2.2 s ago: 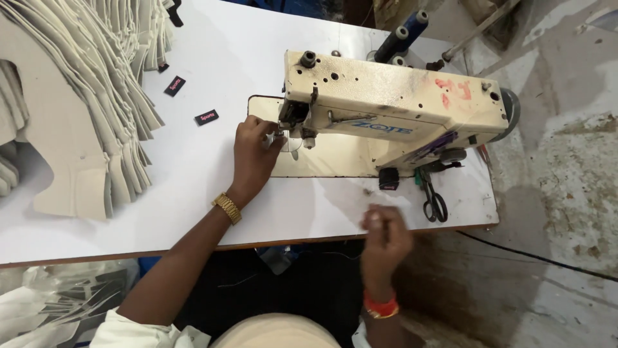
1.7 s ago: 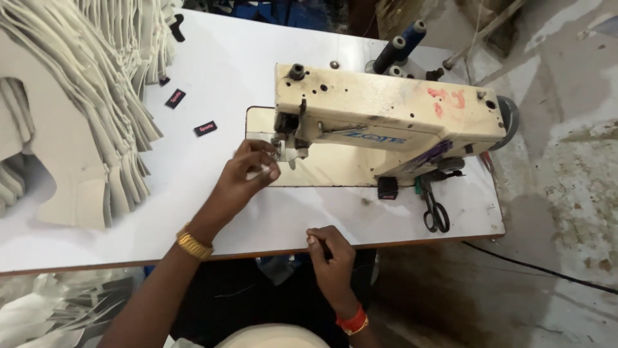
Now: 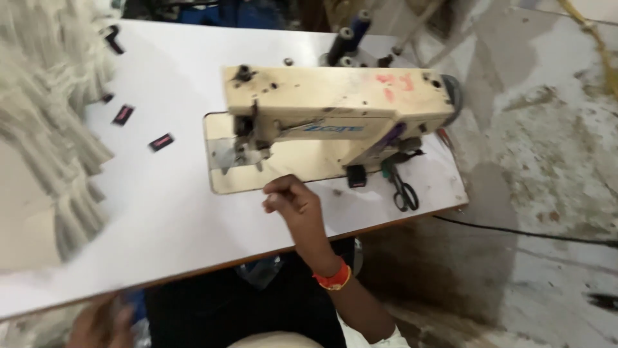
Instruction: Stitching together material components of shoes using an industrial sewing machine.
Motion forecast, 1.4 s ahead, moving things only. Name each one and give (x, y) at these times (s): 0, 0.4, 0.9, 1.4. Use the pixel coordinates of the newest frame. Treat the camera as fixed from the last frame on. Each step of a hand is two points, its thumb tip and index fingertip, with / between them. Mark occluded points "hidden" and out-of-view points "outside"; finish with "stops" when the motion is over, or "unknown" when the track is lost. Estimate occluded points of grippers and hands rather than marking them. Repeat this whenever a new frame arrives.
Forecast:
white sewing thread: (270, 174) (286, 185) (263, 141) (280, 145)
right hand: (271, 196)/(267, 192) (294, 192)/(293, 186) (271, 140)/(266, 132) (291, 152)/(293, 144)

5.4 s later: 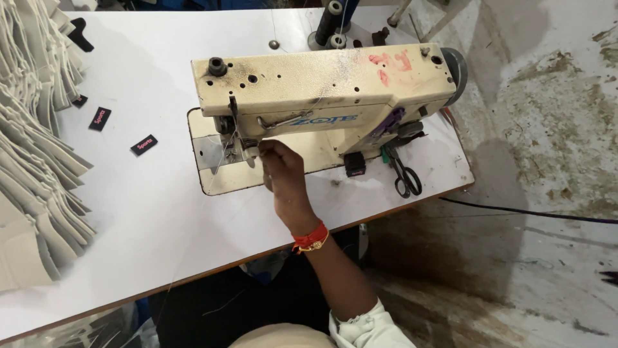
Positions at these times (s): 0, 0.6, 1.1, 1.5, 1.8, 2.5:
white sewing thread: (201, 217) (198, 222) (205, 213) (210, 208) (257, 181) (302, 261)
right hand: (261, 153)/(256, 154) (283, 151)/(273, 139) (276, 186)/(270, 178) (227, 196)/(221, 181) (222, 243)/(221, 246) (349, 295)/(352, 302)

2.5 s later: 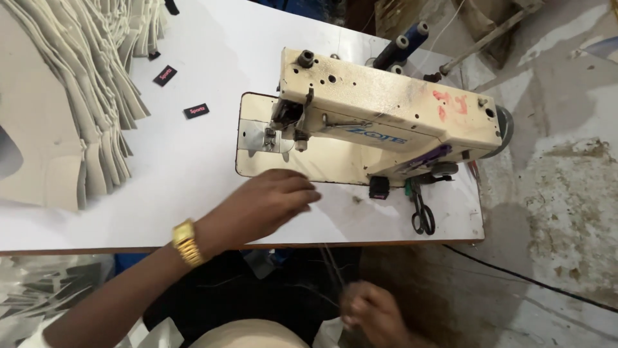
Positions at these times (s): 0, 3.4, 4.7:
white sewing thread: (326, 253) hidden (276, 224)
left hand: (307, 208)/(312, 195) (315, 293)/(332, 276) (264, 273)/(270, 264)
right hand: (357, 299)/(358, 307) (294, 230)/(289, 222) unknown

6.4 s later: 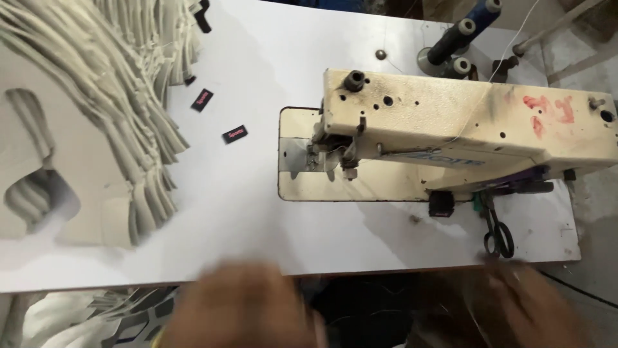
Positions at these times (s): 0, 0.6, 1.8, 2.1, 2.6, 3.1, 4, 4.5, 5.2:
white sewing thread: (372, 193) (333, 195) (335, 210) (329, 210) (330, 160) (324, 162) stops
left hand: (285, 269)/(283, 262) (303, 169)/(301, 163) (322, 220)/(331, 222) (319, 219)/(330, 222) (295, 221)/(290, 208) (292, 220)/(288, 203) stops
right hand: (505, 271)/(516, 244) (368, 227)/(367, 219) (334, 223)/(335, 218) (332, 214)/(333, 217) (320, 170)/(328, 174) (315, 165)/(322, 166) stops

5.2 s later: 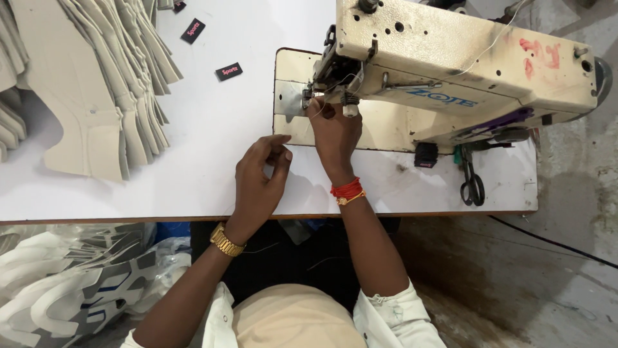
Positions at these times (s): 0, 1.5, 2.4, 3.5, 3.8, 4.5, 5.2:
white sewing thread: (322, 100) (323, 102) (313, 93) (261, 100) (270, 133) (318, 148) (334, 107)
left hand: (288, 153)/(288, 137) (288, 154)/(287, 140) (305, 103)/(304, 96) (207, 105)/(200, 109) (223, 180)/(224, 184) (299, 159)/(322, 139) (314, 156)/(314, 117)
right hand: (314, 102)/(317, 103) (314, 103)/(319, 100) (312, 106)/(321, 101) (321, 103)/(325, 102) (320, 102)/(325, 106) (318, 171)/(321, 169) (359, 93)/(363, 84)

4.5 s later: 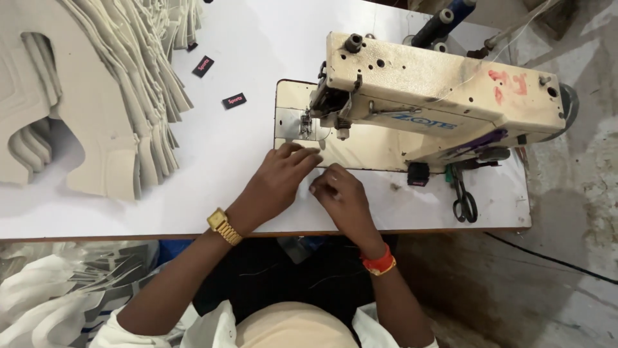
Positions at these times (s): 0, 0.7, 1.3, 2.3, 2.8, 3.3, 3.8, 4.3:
white sewing thread: (314, 166) (331, 130) (328, 150) (333, 148) hidden hidden hidden hidden
left hand: (296, 177)/(317, 158) (311, 174)/(310, 139) (300, 178)/(311, 149) (316, 182)/(319, 146) (316, 174)/(312, 135) (321, 172)/(313, 140) (286, 175)/(279, 142) (311, 174)/(302, 142)
right hand: (314, 187)/(317, 186) (354, 117)/(358, 109) (332, 172)/(334, 173) (350, 167)/(355, 167) (361, 116)/(369, 120) (371, 123)/(381, 124) outside (609, 309)/outside

